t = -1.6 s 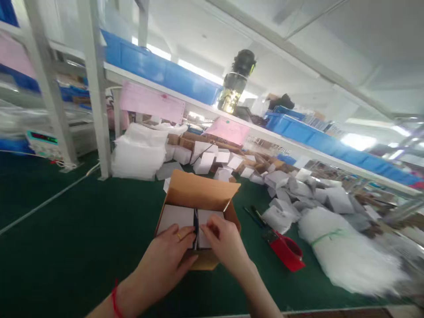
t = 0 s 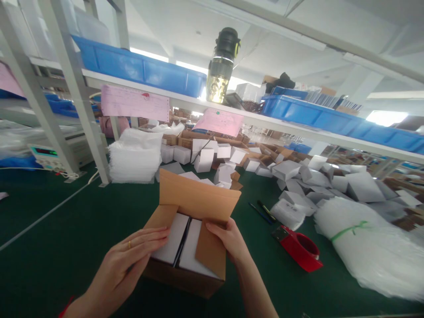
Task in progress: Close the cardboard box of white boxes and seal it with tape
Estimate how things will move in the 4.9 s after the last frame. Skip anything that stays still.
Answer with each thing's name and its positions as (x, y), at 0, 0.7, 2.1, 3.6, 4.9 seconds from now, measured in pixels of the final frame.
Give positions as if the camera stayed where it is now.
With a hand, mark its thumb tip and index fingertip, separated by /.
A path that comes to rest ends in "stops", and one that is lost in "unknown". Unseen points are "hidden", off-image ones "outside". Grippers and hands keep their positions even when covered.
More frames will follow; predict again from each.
brown cardboard box: (189, 243) (181, 268) (175, 268) (178, 267) (171, 242)
left hand: (151, 251)/(168, 243) (153, 276)/(163, 260) outside/(165, 255) (152, 292)/(181, 244) (154, 278)/(176, 260)
right hand: (206, 224)/(206, 217) (200, 269)/(192, 244) (198, 290)/(183, 242) (195, 304)/(180, 250) unknown

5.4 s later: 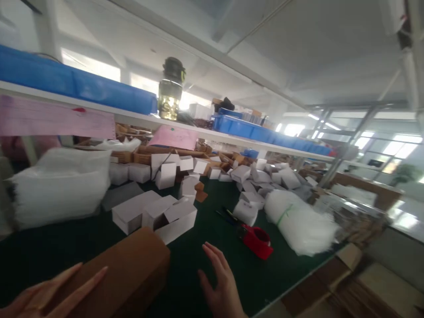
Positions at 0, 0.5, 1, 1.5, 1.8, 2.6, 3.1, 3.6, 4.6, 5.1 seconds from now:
brown cardboard box: (115, 294) (108, 298) (100, 303) outside outside outside outside outside (92, 315) (101, 316)
red tape dispenser: (256, 241) (256, 239) (220, 262) outside hidden (112, 295) (102, 290) (94, 291) (86, 309) (136, 300)
right hand: (206, 271)/(204, 247) (254, 239)/(256, 246) (224, 260)/(226, 269) (145, 316)/(160, 312) (135, 317)/(140, 298) (156, 275)/(174, 278) (146, 265)/(160, 271) (140, 266)/(156, 272) (139, 260)/(155, 258) (155, 259)/(165, 263)

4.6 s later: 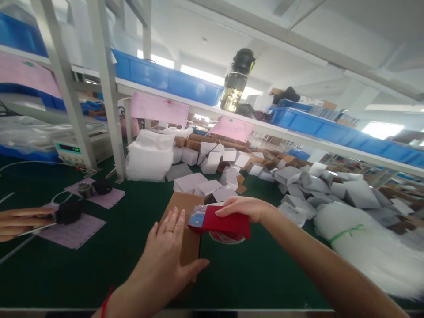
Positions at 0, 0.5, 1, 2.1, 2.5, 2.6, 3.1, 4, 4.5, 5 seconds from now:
brown cardboard box: (179, 238) (181, 242) (186, 241) (188, 238) (191, 238) (191, 237) (190, 238) (166, 247) (177, 267) (192, 264)
red tape dispenser: (221, 222) (229, 229) (263, 257) (237, 255) (262, 253) (263, 254) (231, 252) (210, 235) (206, 242) (256, 255)
left hand: (200, 252)/(182, 211) (196, 248)/(190, 210) (198, 245)/(206, 217) (210, 243)/(222, 215) (202, 240)/(222, 220) (202, 238)/(222, 214) (210, 226)/(217, 209) (174, 209)/(172, 195) (173, 217)/(168, 209) unknown
right hand: (215, 214)/(218, 219) (221, 219)/(225, 225) (263, 246)/(254, 257) (235, 248)/(235, 254) (261, 242)/(254, 258) (262, 242)/(255, 259) (226, 246)/(231, 251) (204, 228)/(209, 233) (196, 236)/(202, 237) (250, 251)/(252, 248)

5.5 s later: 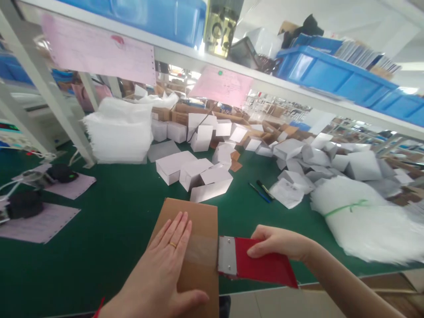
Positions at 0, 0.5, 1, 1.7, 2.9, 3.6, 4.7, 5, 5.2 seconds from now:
brown cardboard box: (185, 261) (192, 258) (194, 260) (196, 268) (158, 257) (134, 266) (131, 267) (130, 267) (141, 264)
red tape dispenser: (255, 261) (275, 266) (277, 278) (312, 296) (217, 249) (195, 234) (221, 253) (209, 248) (184, 241)
left hand: (201, 288)/(193, 219) (201, 292)/(193, 219) (194, 280)/(182, 219) (193, 297)/(206, 237) (125, 257)/(135, 256) (128, 299)/(144, 204) unknown
right hand: (249, 255)/(253, 261) (268, 263)/(276, 273) (268, 270)/(275, 283) (295, 288)/(301, 281) (209, 240)/(219, 249) (165, 228)/(188, 235) (211, 247)/(218, 252) (196, 241)/(206, 246) (170, 236)/(179, 238)

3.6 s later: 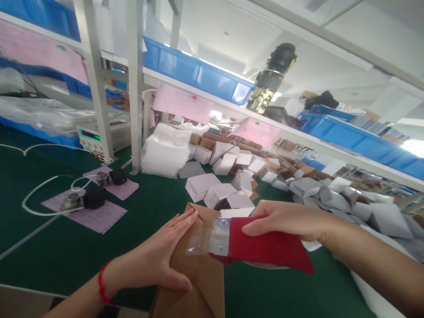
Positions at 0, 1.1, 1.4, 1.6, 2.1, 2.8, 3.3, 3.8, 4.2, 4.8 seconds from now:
brown cardboard box: (192, 265) (181, 267) (178, 268) (183, 270) (196, 281) (196, 274) (195, 271) (181, 270) (168, 280) (186, 274)
red tape dispenser: (258, 244) (257, 275) (249, 266) (231, 253) (215, 258) (278, 267) (258, 269) (218, 246) (183, 257) (204, 254)
right hand: (237, 234)/(247, 245) (247, 267)/(253, 273) (238, 257)/(247, 263) (220, 246)/(227, 249) (204, 250)/(216, 252) (264, 261)/(275, 270) (255, 263)/(262, 268) (206, 241)/(218, 246) (165, 250)/(179, 247) (186, 249)/(203, 250)

